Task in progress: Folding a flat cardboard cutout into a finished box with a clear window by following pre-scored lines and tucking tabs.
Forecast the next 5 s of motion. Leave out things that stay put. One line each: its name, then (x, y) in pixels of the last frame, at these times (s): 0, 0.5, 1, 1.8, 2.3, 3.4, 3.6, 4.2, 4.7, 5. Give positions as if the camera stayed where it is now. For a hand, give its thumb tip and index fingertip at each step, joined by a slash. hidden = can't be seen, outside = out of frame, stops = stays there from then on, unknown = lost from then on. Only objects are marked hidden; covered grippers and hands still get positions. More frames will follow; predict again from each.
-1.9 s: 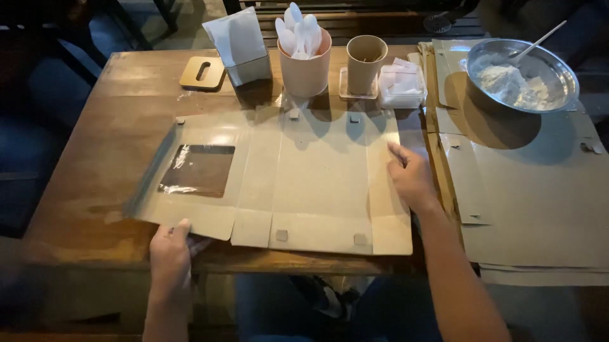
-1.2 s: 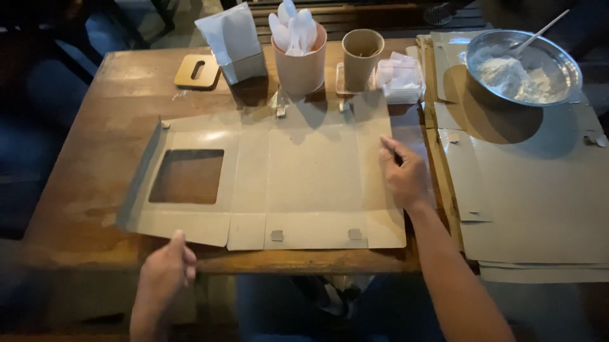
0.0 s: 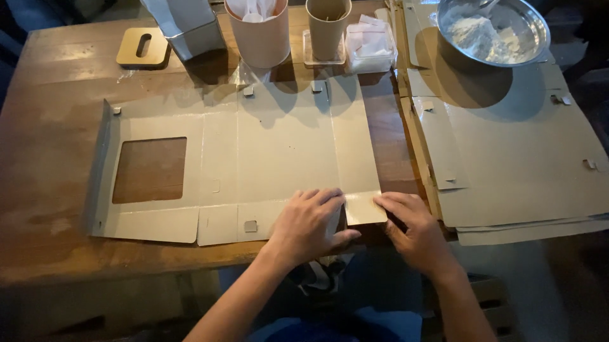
left hand: (355, 234)/(346, 201) (342, 188)/(336, 163) (341, 182)/(341, 171) (341, 183)/(340, 167) (359, 192)/(340, 168) (372, 191)/(338, 161) (363, 192)/(337, 165) (343, 197)/(338, 173) (355, 194)/(339, 164) (368, 191)/(339, 158)
right hand: (383, 218)/(375, 200) (364, 185)/(377, 186) (365, 193)/(364, 183) (362, 212)/(358, 192) (388, 206)/(386, 188) (380, 209)/(387, 182) (380, 209)/(386, 182) (380, 208)/(386, 183) (380, 208)/(387, 181) (385, 205)/(387, 181)

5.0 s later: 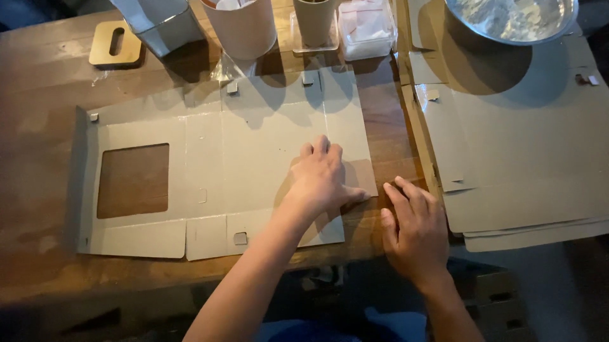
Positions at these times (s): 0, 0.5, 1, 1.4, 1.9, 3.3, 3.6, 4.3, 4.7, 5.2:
cardboard box cutout with clear window: (226, 167) (225, 169) (224, 168) (223, 170) (220, 172) (235, 179) stops
left hand: (367, 194)/(335, 157) (382, 198)/(338, 162) (347, 195)/(335, 163) (339, 196)/(337, 176) (316, 253)/(318, 199) (331, 184)/(326, 168) (333, 195)/(340, 184) (350, 205)/(342, 184) (349, 206)/(340, 179) (299, 216)/(289, 170)
right hand: (385, 212)/(388, 185) (385, 208)/(387, 186) (384, 211)/(385, 188) (360, 215)/(354, 196) (349, 216)/(342, 199) (358, 220)/(358, 195) (358, 222)/(357, 197) (357, 204)/(358, 197) (363, 210)/(352, 200) (364, 209)/(351, 201)

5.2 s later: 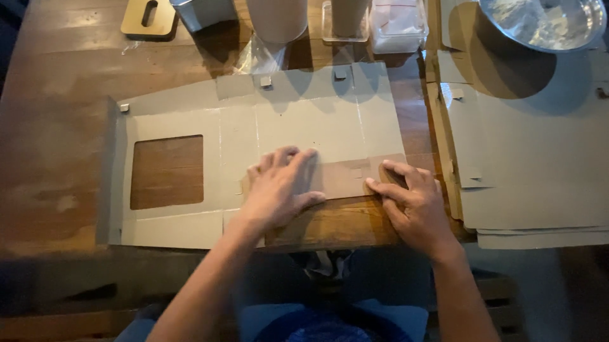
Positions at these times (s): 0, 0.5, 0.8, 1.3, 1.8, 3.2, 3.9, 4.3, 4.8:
left hand: (319, 198)/(312, 153) (266, 207)/(256, 160) (272, 206)/(269, 150) (316, 201)/(319, 143) (365, 195)/(365, 144) (268, 207)/(251, 159) (238, 262)/(238, 204) (229, 256)/(249, 219) (227, 245)/(247, 222)
right hand: (382, 198)/(370, 189) (384, 196)/(371, 190) (383, 197)/(372, 190) (380, 198)/(371, 187) (388, 191)/(374, 171) (335, 214)/(329, 185) (335, 217)/(333, 186) stops

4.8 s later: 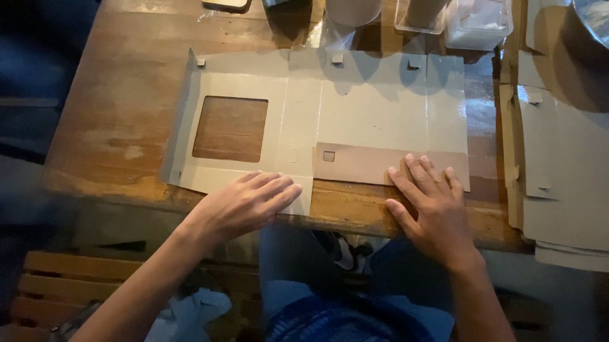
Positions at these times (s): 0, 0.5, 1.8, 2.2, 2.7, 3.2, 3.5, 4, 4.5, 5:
cardboard box cutout with clear window: (318, 130) (317, 129) (318, 128) (319, 127) (320, 129) (344, 135) stops
left hand: (275, 212)/(299, 192) (311, 205)/(317, 197) (320, 225)/(317, 197) (309, 208)/(318, 191) (292, 178)/(296, 172) (329, 181)/(331, 155) (324, 182)/(336, 161) (330, 184)/(332, 169) (342, 190)/(334, 161) (329, 195)/(325, 158)
right hand: (385, 202)/(389, 173) (385, 201)/(389, 172) (386, 200)/(387, 170) (386, 200)/(387, 170) (394, 200)/(391, 172) (429, 197)/(428, 173) (417, 196)/(418, 172) (346, 192)/(346, 177) (354, 183)/(349, 172) (355, 184)/(352, 174)

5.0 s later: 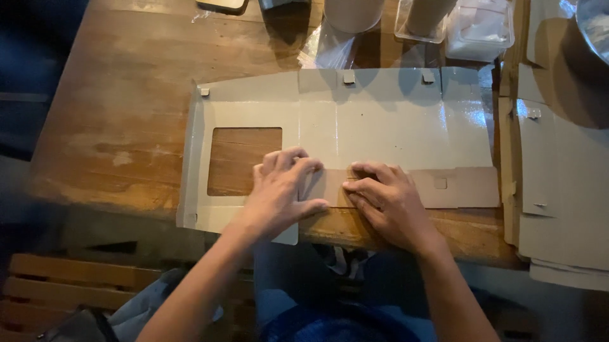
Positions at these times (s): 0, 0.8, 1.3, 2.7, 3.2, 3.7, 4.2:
left hand: (323, 209)/(320, 171) (331, 208)/(315, 149) (325, 207)/(318, 148) (266, 199)/(272, 193) (282, 196)/(288, 185) (274, 201)/(270, 178) (225, 207)/(218, 175)
right hand: (350, 199)/(347, 188) (350, 197)/(346, 186) (352, 198)/(347, 189) (332, 211)/(326, 187) (319, 216)/(315, 188) (303, 213)/(291, 191) (303, 212)/(290, 194)

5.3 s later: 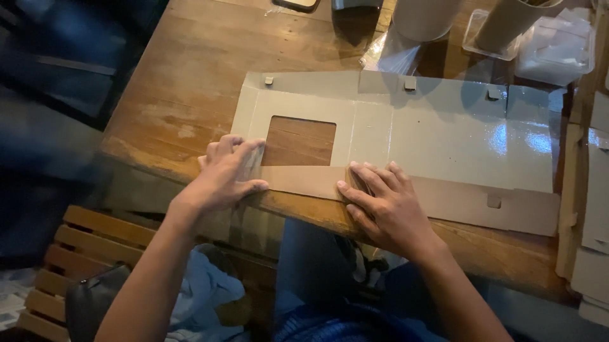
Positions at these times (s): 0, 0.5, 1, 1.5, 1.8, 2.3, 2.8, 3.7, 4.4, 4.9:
left hand: (269, 188)/(265, 142) (317, 199)/(321, 143) (351, 203)/(344, 145) (304, 195)/(293, 135) (277, 193)/(265, 135) (252, 187)/(244, 146) (237, 187)/(236, 183) (225, 183)/(227, 185) (241, 180)/(221, 170) (230, 179)/(215, 167)
right hand: (348, 206)/(338, 188) (347, 205)/(337, 186) (355, 202)/(343, 173) (355, 203)/(344, 176) (356, 201)/(344, 175) (354, 205)/(345, 176) (350, 207)/(353, 170) (338, 211)/(334, 205) stops

